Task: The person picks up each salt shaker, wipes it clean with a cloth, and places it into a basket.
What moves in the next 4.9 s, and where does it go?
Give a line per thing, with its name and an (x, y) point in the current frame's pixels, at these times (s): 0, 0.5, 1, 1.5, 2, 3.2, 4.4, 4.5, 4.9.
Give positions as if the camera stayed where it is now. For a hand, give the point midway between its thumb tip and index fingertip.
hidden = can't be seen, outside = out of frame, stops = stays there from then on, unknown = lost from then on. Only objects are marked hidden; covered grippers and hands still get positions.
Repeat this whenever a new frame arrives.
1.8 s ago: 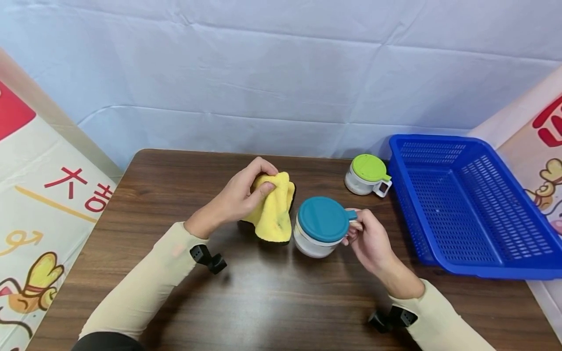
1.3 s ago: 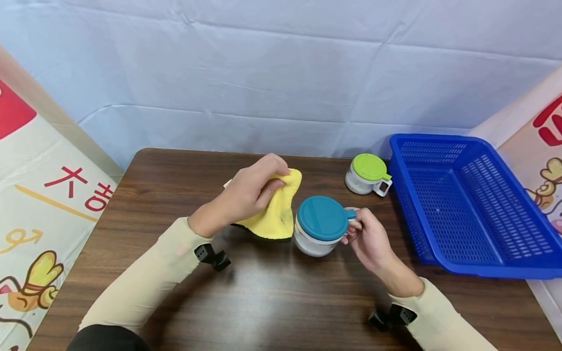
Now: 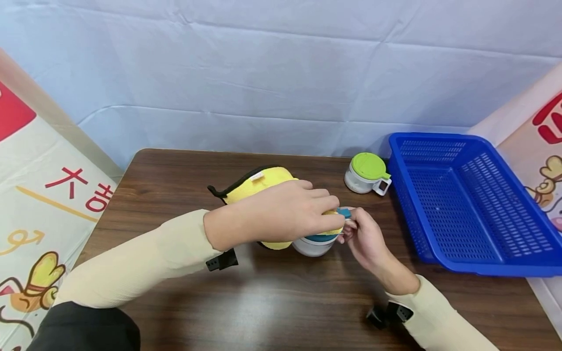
yellow cloth with black trim: (266, 184) (267, 186) (270, 182) (266, 174) (265, 165) (252, 158) (261, 178) (263, 182) (267, 193)
salt shaker with teal lid: (314, 239) (313, 242) (314, 239) (313, 233) (311, 232) (311, 229) (310, 240) (309, 245) (309, 252)
left hand: (335, 216) (335, 221) (335, 216) (331, 206) (325, 194) (313, 182) (332, 215) (335, 221) (336, 231)

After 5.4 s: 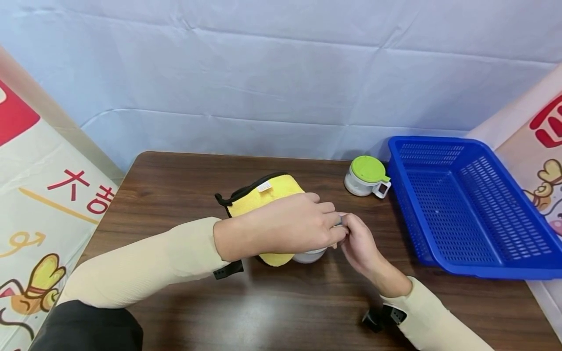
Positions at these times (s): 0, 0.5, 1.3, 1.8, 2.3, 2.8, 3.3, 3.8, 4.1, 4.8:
yellow cloth with black trim: (268, 194) (268, 185) (251, 161) (247, 159) (238, 160) (239, 166) (254, 183) (270, 195) (273, 195) (273, 186)
salt shaker with teal lid: (309, 254) (310, 243) (307, 235) (308, 234) (311, 232) (311, 230) (311, 242) (309, 253) (309, 254) (311, 247)
left hand: (339, 235) (331, 218) (312, 188) (305, 184) (301, 185) (305, 200) (319, 220) (336, 231) (336, 231) (333, 220)

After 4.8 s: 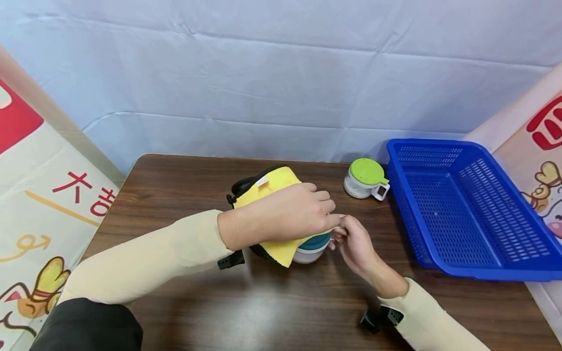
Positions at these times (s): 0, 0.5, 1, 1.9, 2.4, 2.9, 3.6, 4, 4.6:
yellow cloth with black trim: (272, 187) (266, 176) (246, 161) (235, 212) (194, 232) (190, 248) stops
salt shaker with teal lid: (311, 248) (308, 238) (305, 238) (309, 236) (312, 234) (314, 233) (319, 223) (329, 208) hidden
left hand: (332, 220) (325, 207) (297, 180) (270, 195) (229, 209) (223, 223) stops
right hand: (347, 227) (346, 229) (346, 231) (349, 230) (352, 229) (356, 228) (360, 217) (374, 203) unknown

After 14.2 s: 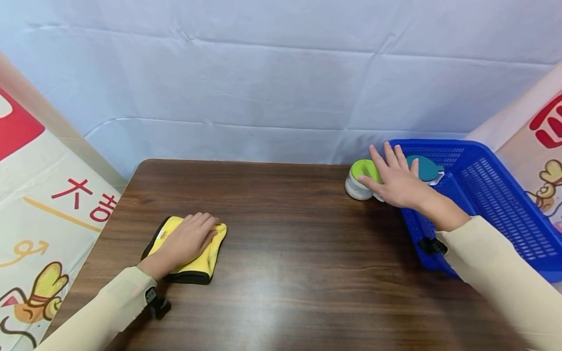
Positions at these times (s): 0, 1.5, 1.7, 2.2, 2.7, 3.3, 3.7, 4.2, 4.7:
right hand: (371, 162) (342, 190) (343, 193) (345, 195) (361, 189) (383, 183) (392, 181) (398, 181) (392, 186)

